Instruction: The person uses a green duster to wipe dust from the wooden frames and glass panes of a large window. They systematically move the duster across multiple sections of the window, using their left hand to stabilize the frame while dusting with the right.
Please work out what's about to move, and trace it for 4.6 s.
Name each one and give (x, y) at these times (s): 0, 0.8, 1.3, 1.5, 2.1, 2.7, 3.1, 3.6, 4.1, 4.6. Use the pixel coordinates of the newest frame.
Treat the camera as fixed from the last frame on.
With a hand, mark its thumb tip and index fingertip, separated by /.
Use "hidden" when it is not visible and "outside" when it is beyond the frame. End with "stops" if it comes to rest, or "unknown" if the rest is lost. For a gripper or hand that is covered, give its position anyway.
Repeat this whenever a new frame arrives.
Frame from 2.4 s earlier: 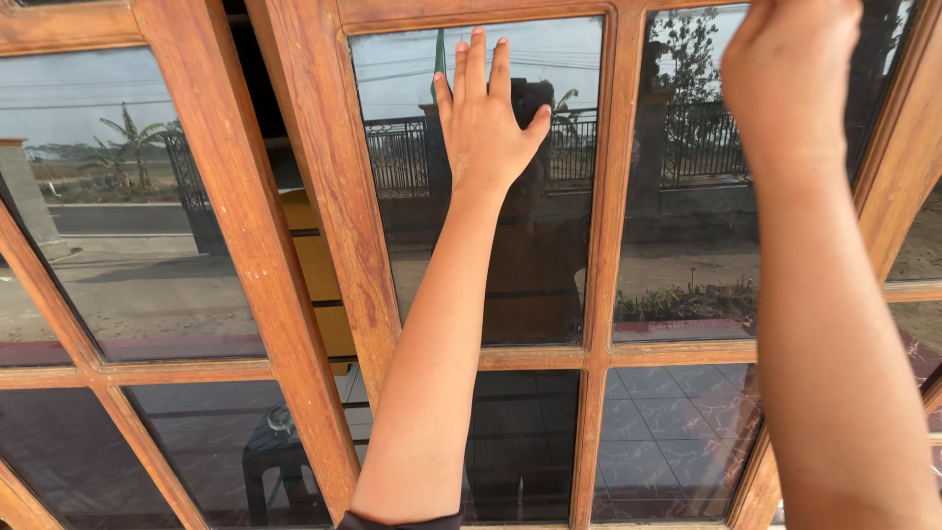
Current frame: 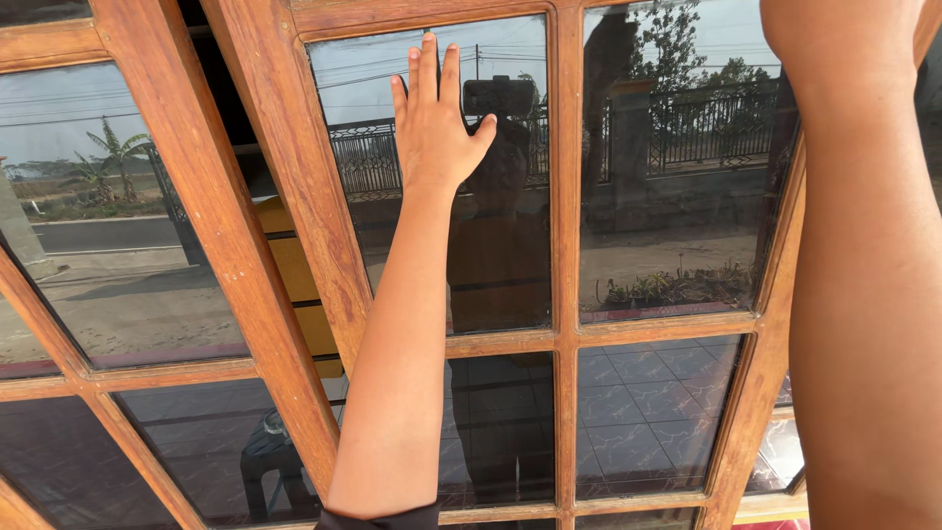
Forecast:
green fluffy duster with wooden handle: hidden (746, 29) (547, 55) (578, 49) (729, 44) (599, 61) (644, 107) (719, 142) (843, 81) (848, 62)
left hand: (489, 120)/(449, 46) (544, 169)/(505, 98) (540, 162)/(494, 89) (559, 160)/(510, 86) (556, 191)/(518, 121) (508, 223)/(466, 159) (501, 256)/(462, 193) (524, 269)/(487, 202) (614, 235)/(586, 165) (667, 219)/(645, 154)
right hand: outside/(804, 12) (853, 47)/(843, 62) (602, 116)/(606, 52) (632, 106)/(636, 47) (747, 94)/(776, 33) (626, 141)/(634, 89) (664, 180)/(664, 125) (701, 248)/(720, 203) (806, 203)/(834, 171) (852, 183)/(871, 150)

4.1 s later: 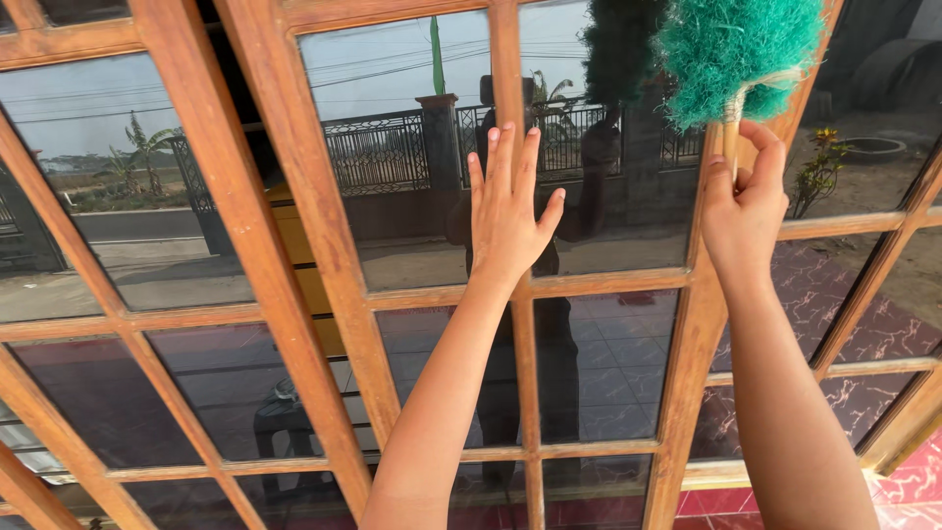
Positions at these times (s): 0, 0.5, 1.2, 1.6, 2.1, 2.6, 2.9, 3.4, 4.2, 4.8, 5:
green fluffy duster with wooden handle: (739, 53) (746, 38) outside hidden hidden hidden hidden hidden outside (781, 7) (783, 14)
left hand: (561, 189)/(532, 127) (610, 178)/(585, 119) (619, 115)/(593, 51) (636, 98)/(612, 31) (631, 102)/(606, 38) (640, 108)/(614, 46) (641, 122)/(617, 60) (641, 127)/(618, 64) (607, 135)/(582, 71) (617, 138)/(592, 76) (632, 139)/(609, 77)
right hand: (718, 158)/(740, 130) (758, 141)/(772, 112) (741, 64)/(755, 11) outside unknown

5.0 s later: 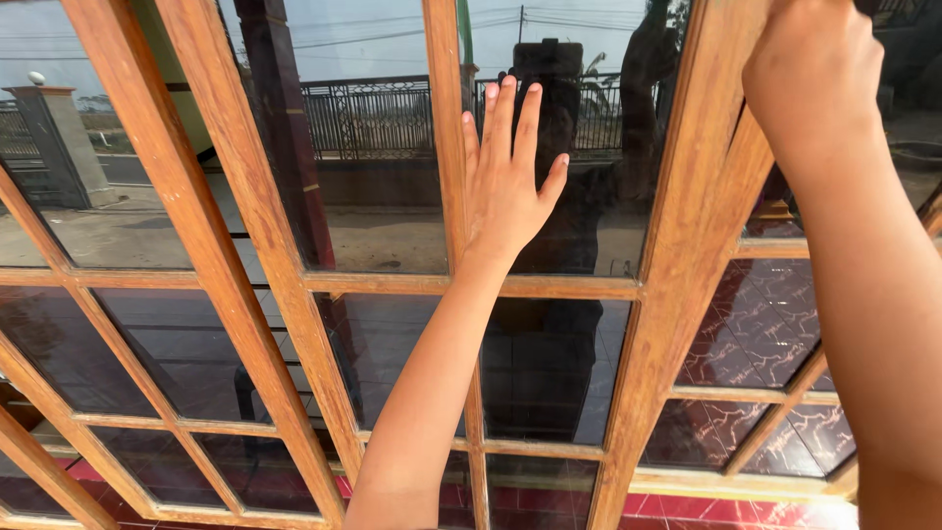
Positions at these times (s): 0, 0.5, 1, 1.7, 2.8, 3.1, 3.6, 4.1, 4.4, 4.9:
green fluffy duster with wooden handle: (734, 33) (738, 56) (670, 148) (789, 203) (713, 134) (698, 120) (710, 135) (657, 168) (776, 160) (760, 95)
left hand: (562, 157)/(532, 88) (572, 203)/(539, 132) (524, 265)/(490, 197) (491, 318)/(450, 249) (543, 318)/(506, 254) (546, 326)/(509, 264) (541, 327)/(504, 266) (551, 330)/(513, 267) (549, 342)/(513, 280) (545, 327)/(508, 266)
right hand: (801, 34)/(800, 12) (745, 133)/(787, 47) (679, 247)/(700, 181) (803, 298)/(808, 302) (780, 150)/(792, 156) (694, 192)/(732, 178) (720, 236)/(743, 224) (655, 290)/(673, 288) (750, 241)/(753, 264) (781, 133)/(786, 163)

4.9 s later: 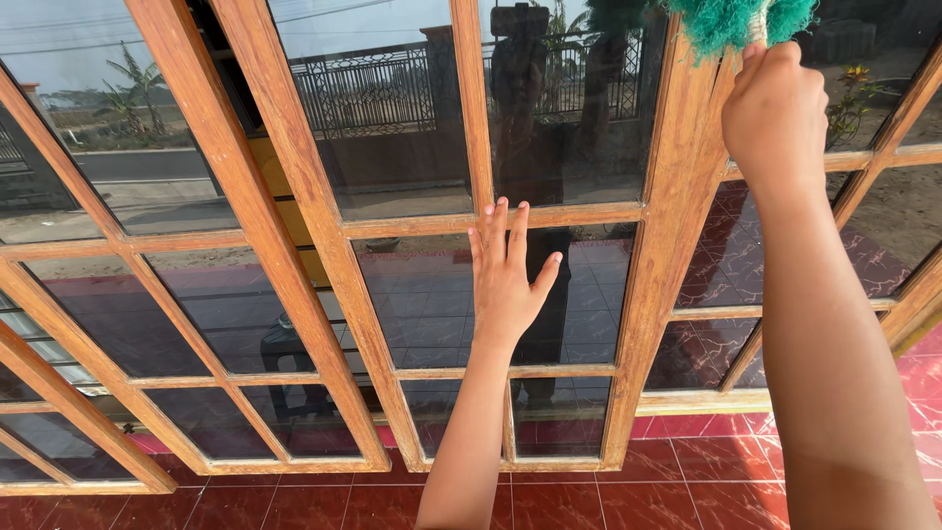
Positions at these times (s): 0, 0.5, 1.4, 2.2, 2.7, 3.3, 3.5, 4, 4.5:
green fluffy duster with wooden handle: (739, 19) outside (690, 51) (694, 71) (676, 31) (665, 68) (670, 84) (636, 114) (558, 131)
left hand: (559, 255)/(522, 202) (562, 240)/(525, 186) (555, 229)/(518, 174) (566, 235)/(527, 179) (533, 261)/(496, 212) (544, 259)/(504, 210) (554, 262)/(513, 212) (570, 268)/(530, 217) (549, 275)/(507, 228)
right hand: (760, 53)/(764, 82) (736, 31)/(753, 61) (703, 130)/(710, 155) (702, 129)/(689, 172) (683, 46)/(681, 84) (677, 106)/(695, 133) (683, 137)/(701, 158) (648, 185)/(649, 218) (607, 232)/(616, 248)

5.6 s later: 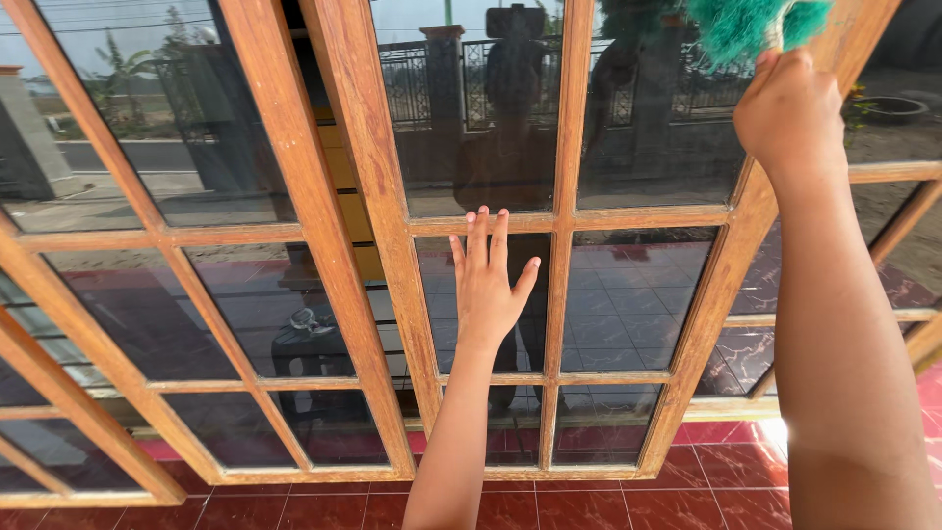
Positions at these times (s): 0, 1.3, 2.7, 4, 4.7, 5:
green fluffy duster with wooden handle: (757, 25) (566, 93) (585, 59) (667, 63) (605, 74) (733, 68)
left hand: (537, 259)/(502, 212) (511, 267)/(475, 217) (539, 262)/(500, 219) (535, 270)/(494, 225) (541, 271)/(500, 224) (551, 271)/(510, 222)
right hand: (765, 59)/(777, 81) (595, 179)/(602, 203) (609, 149)/(617, 157) (673, 171)/(676, 195) (629, 180)/(624, 211) (714, 171)/(695, 206)

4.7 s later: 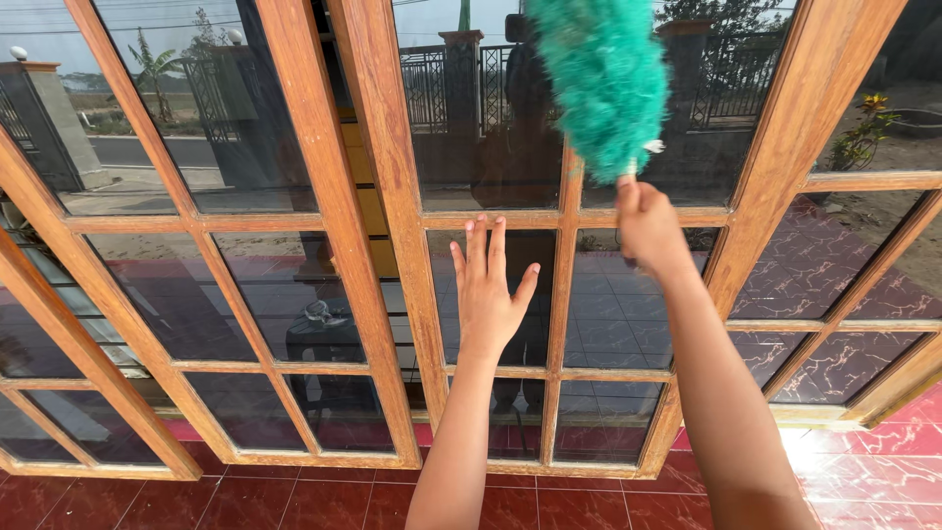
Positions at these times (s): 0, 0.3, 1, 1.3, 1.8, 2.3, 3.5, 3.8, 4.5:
green fluffy duster with wooden handle: (603, 79) (726, 77) (670, 57) (689, 30) (591, 24) (599, 35) (624, 85) (546, 111) (664, 81)
left hand: (535, 264)/(498, 218) (544, 265)/(507, 216) (522, 260)/(484, 215) (503, 261)/(463, 219) (502, 249)/(461, 207) (501, 220)/(459, 171) (458, 253)/(415, 210) (483, 258)/(445, 211) (468, 264)/(431, 218)
right hand: (623, 181)/(619, 211) (706, 175)/(689, 209) (673, 147)/(688, 138) (681, 99)/(710, 55) (583, 92)/(611, 43) (622, 98)/(630, 47) (633, 147)/(646, 106) (596, 195)/(603, 159) (659, 148)/(681, 114)

